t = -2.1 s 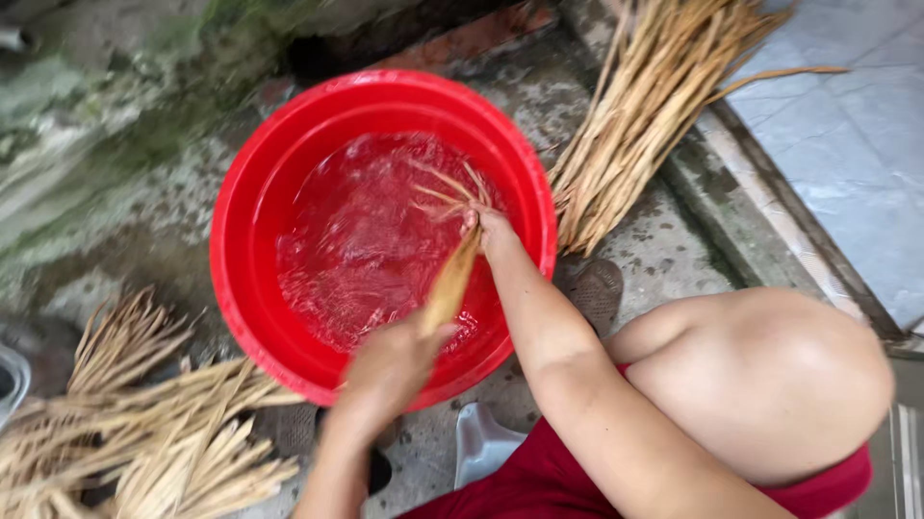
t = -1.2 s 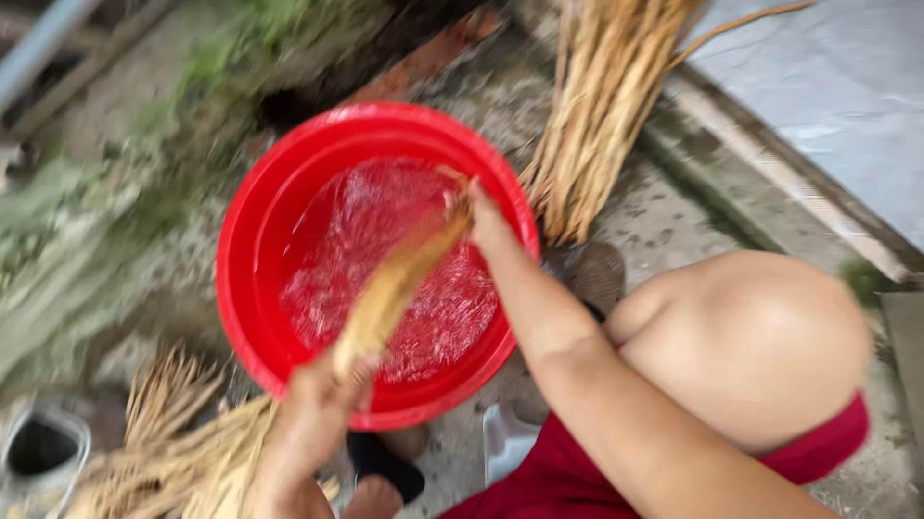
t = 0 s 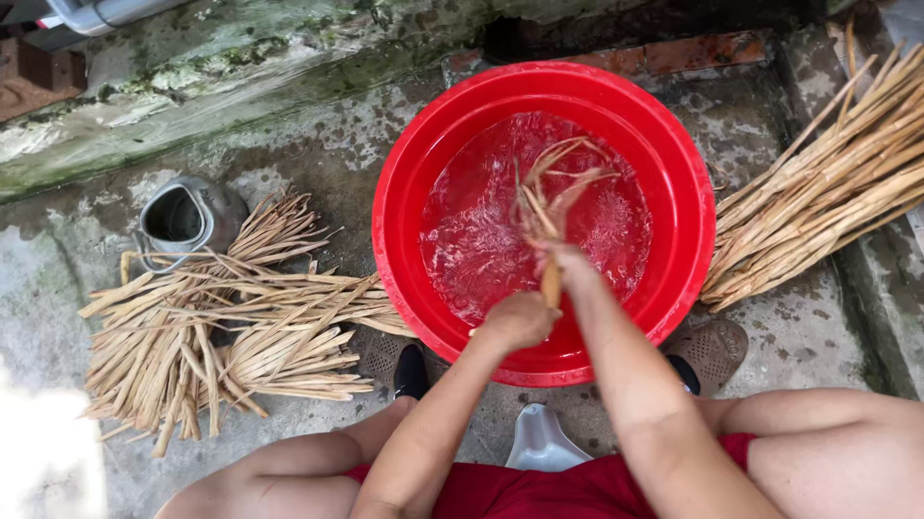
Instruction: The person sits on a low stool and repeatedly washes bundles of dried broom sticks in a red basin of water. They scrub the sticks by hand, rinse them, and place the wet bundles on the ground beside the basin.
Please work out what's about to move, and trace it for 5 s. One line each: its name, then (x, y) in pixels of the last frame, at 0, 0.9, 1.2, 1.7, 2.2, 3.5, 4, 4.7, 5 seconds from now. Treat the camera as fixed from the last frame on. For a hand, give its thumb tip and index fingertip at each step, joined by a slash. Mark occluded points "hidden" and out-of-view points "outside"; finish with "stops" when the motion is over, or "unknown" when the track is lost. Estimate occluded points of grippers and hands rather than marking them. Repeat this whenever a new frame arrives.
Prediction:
bundle of dried tan stalks: (546, 238) (573, 252) (487, 175) (493, 199) (507, 169) (502, 194) (509, 199) (518, 200) (480, 191)
left hand: (561, 312)/(542, 321) (545, 300)/(534, 314) (487, 232)/(490, 224) (514, 273)/(506, 302) (494, 284)/(513, 250) (530, 238)/(536, 246) (561, 301)/(557, 286) (520, 228)/(540, 229) (469, 216)/(492, 218)
right hand: (529, 235)/(530, 236) (584, 209)/(584, 197) (604, 209)/(600, 216) (579, 227)/(607, 225) (513, 209)/(520, 208) (525, 222)/(534, 215) (511, 242)/(524, 238) (521, 225)/(512, 225) (479, 229)/(474, 200)

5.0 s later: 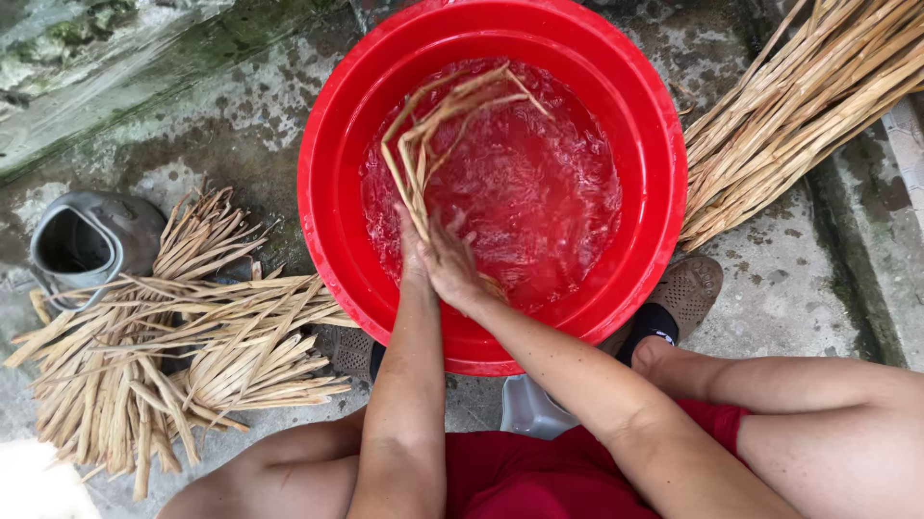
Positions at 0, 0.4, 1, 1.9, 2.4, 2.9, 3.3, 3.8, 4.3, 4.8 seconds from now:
bundle of dried tan stalks: (416, 173) (504, 188) (443, 213) (486, 224) (432, 140) (427, 145) (436, 148) (462, 138) (429, 161) (473, 173)
left hand: (410, 203)/(437, 197) (527, 234)/(528, 235) (443, 206)/(459, 193) (515, 206)/(513, 212) (380, 100)/(385, 114) (439, 200)/(425, 209) (443, 209)/(450, 212) (411, 207)/(411, 208) (439, 203)/(450, 211) (484, 220)/(475, 227)
right hand: (422, 223)/(411, 188) (533, 159)/(520, 181) (428, 218)/(438, 178) (491, 193)/(487, 216) (555, 112)/(546, 110) (500, 208)/(498, 206) (484, 221)/(487, 228) (500, 208)/(497, 206) (474, 249)/(477, 256) (481, 269)/(480, 280)

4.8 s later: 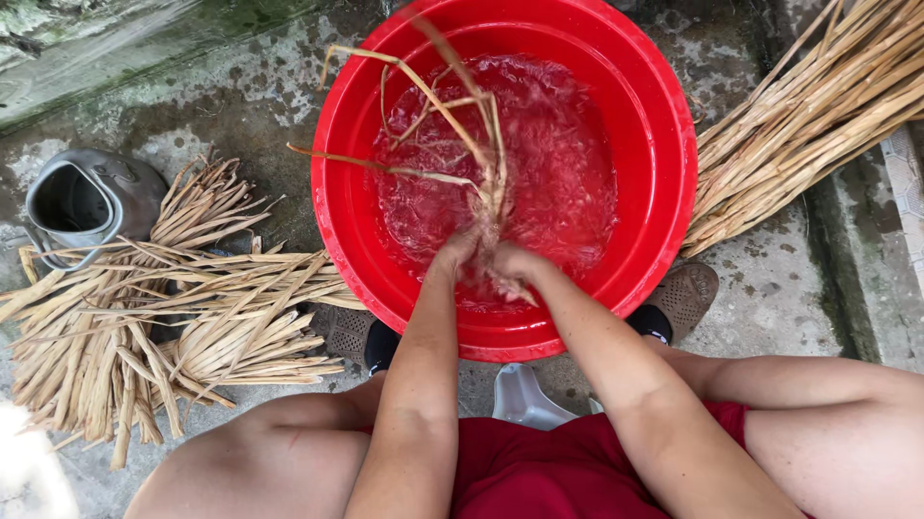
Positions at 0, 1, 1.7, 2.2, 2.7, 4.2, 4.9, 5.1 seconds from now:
bundle of dried tan stalks: (484, 166) (442, 181) (446, 184) (736, 130) hidden hidden hidden hidden
bundle of dried tan stalks: hidden hidden hidden hidden hidden (262, 285) (293, 280) (289, 283)
left hand: (491, 212)/(480, 220) (357, 137)/(392, 136) (476, 191)/(482, 197) (363, 130)/(394, 140) (395, 154)/(411, 152) (305, 302)/(276, 256) (321, 285)/(311, 278) (301, 273)/(293, 271)
right hand: (484, 260)/(481, 271) (515, 226)/(514, 235) (472, 277)/(481, 280) (854, 167)/(799, 178) outside (479, 252)/(472, 231) (473, 232)/(484, 226) (478, 229)/(472, 226)

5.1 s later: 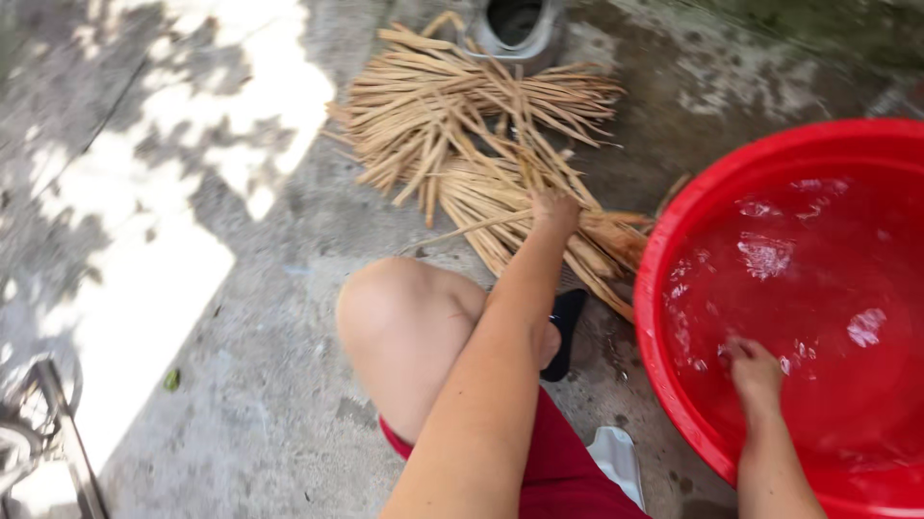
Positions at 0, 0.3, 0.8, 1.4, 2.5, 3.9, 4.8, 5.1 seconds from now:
bundle of dried tan stalks: (556, 209) (582, 92) outside (776, 255) (776, 310) (791, 273) (814, 307) (800, 305)
left hand: (572, 213)/(565, 205) (586, 103)/(576, 87) outside (746, 276)/(707, 255) (731, 350)/(713, 352) (756, 290)/(766, 317) (782, 367)/(751, 359) (724, 369)/(709, 353)
right hand: (728, 336)/(722, 327) (727, 332)/(721, 327) (809, 334)/(799, 321) (815, 341)/(840, 335) (722, 352)/(716, 354) (753, 308)/(751, 291) (813, 338)/(764, 337) (855, 355)/(837, 376)

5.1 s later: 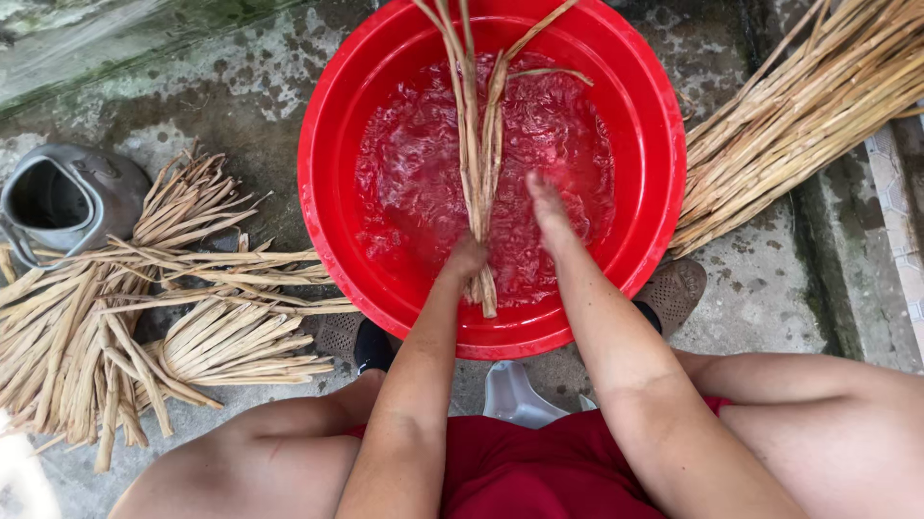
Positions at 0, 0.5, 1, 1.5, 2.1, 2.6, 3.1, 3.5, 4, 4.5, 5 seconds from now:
bundle of dried tan stalks: (479, 159) (498, 161) (464, 162) (467, 167) (522, 216) (472, 192) (494, 208) (487, 263) (447, 241) (422, 251) (410, 246)
left hand: (495, 243)/(483, 240) (460, 189)/(485, 206) (462, 178)/(484, 181) (483, 177)/(492, 188) (502, 222)/(500, 223) (469, 188)/(496, 188) (490, 193)/(510, 195) (541, 272)/(541, 267) (458, 184)/(478, 180) (460, 183)/(487, 187) (471, 189)/(495, 191)
right hand: (519, 167)/(538, 179) (474, 196)/(488, 182) (470, 178)/(464, 183) (492, 171)/(490, 172) (511, 195)/(516, 200) (481, 175)/(472, 186) (491, 177)/(494, 163) (490, 197)/(494, 192) (438, 191)/(438, 166) (459, 173)/(450, 172) (461, 203)/(460, 177)

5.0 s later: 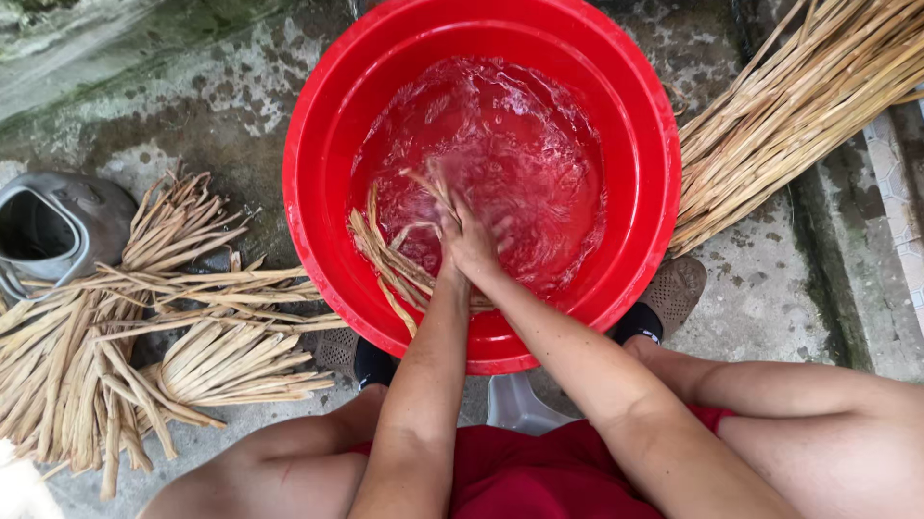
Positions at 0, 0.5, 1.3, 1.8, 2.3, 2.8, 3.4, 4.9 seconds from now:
bundle of dried tan stalks: (404, 259) (503, 190) (461, 166) (449, 173) (453, 179) (458, 166) (460, 171) (461, 199)
left hand: (462, 199)/(488, 198) (424, 92)/(403, 88) (456, 198)/(471, 202) (455, 182)/(466, 178) (447, 182)/(432, 185) (451, 210)/(471, 228) (475, 216)/(471, 211) (481, 270)/(470, 261)
right hand: (453, 213)/(451, 187) (599, 73)/(588, 58) (424, 228)/(456, 180) (440, 201)/(438, 185) (511, 183)/(526, 174) (486, 216)/(490, 215) (526, 178)/(521, 177) (470, 265)/(487, 236)

